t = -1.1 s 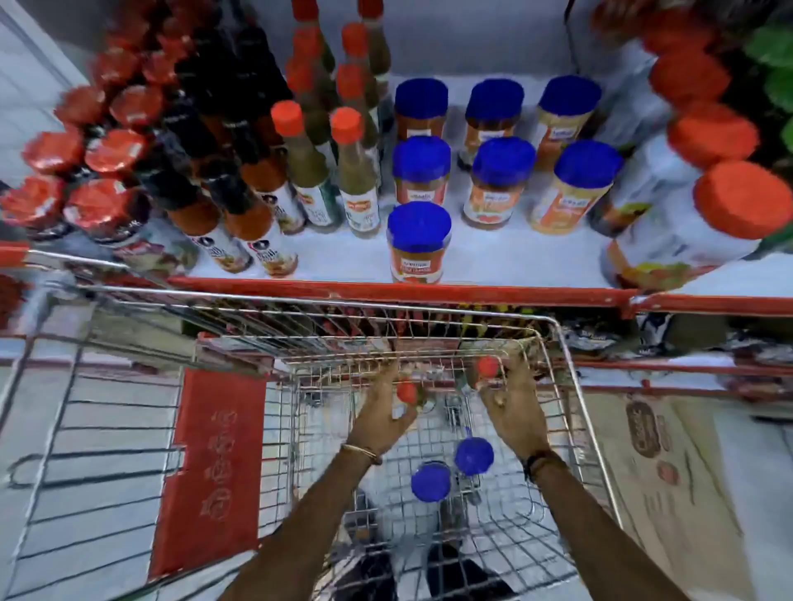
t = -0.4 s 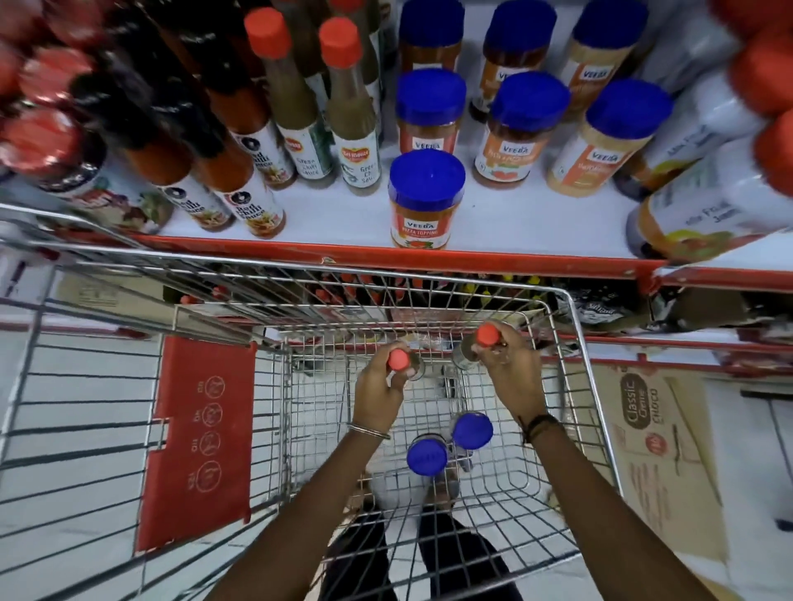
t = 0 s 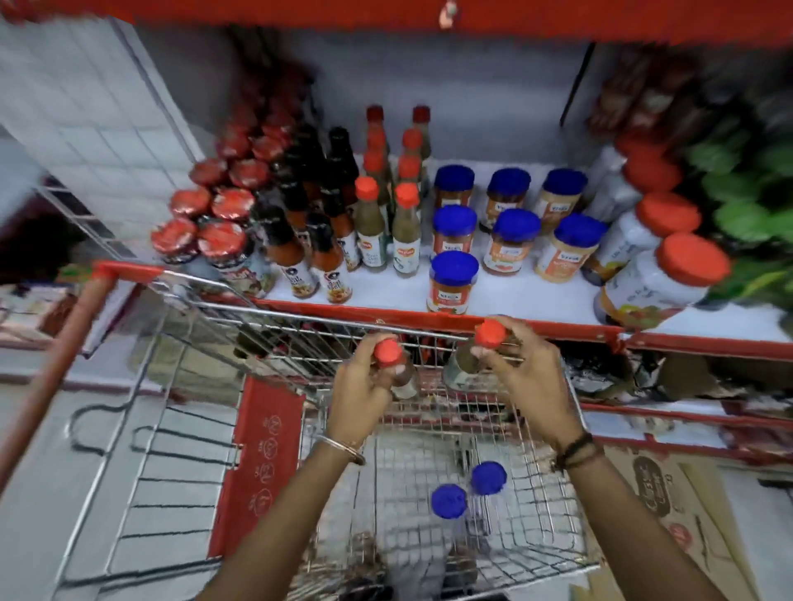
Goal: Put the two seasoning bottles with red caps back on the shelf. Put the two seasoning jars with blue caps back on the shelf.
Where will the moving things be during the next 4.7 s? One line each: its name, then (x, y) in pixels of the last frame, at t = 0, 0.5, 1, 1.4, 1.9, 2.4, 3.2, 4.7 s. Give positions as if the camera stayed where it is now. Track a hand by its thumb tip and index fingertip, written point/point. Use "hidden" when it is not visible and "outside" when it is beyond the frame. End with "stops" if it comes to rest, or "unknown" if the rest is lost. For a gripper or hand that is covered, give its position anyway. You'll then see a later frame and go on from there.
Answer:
green sauce bottle with red cap: (398, 369) (357, 263) (362, 264) (360, 262) (371, 267) stops
green sauce bottle with red cap: (472, 357) (411, 252) (405, 267) stops
seasoning jar with blue cap: (449, 502) (449, 502) (449, 502) (449, 502) (449, 502) (459, 502) (486, 395) (528, 286)
seasoning jar with blue cap: (487, 477) (487, 477) (487, 477) (487, 477) (487, 477) (483, 481) (574, 389) (581, 291)
left hand: (398, 366)/(395, 336) (353, 253)/(359, 220) (360, 252)/(366, 222) (357, 241)/(365, 205) (432, 410)/(431, 391) (462, 524)/(452, 482) (492, 414)/(497, 364) (387, 224)/(390, 196)
right hand: (472, 349)/(480, 316) (406, 231)/(413, 197) (397, 251)/(403, 224) (398, 254)/(401, 214) (478, 411)/(482, 390) (500, 495)/(475, 461) (578, 412)/(567, 365) (453, 259)/(458, 223)

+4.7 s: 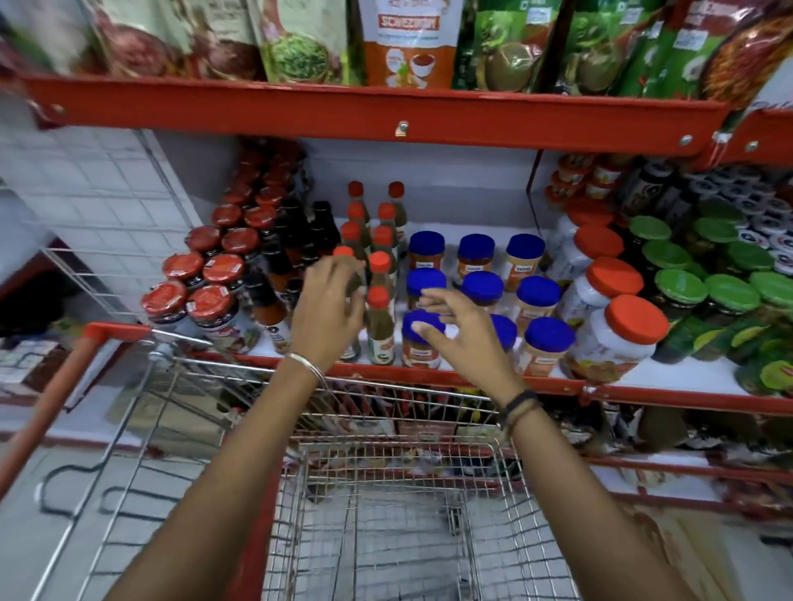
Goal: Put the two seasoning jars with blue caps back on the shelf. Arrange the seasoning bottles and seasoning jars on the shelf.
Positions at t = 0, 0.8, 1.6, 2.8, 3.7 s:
green sauce bottle with red cap: (349, 340) (339, 326) stops
left hand: (356, 291)/(359, 267) (346, 312)/(345, 273) (337, 317)/(331, 284) (476, 393)/(467, 343) (520, 389)/(520, 355)
right hand: (414, 323)/(420, 290) (366, 317)/(373, 291) (372, 318)/(388, 288) (526, 360)/(503, 346) (601, 376)/(567, 362)

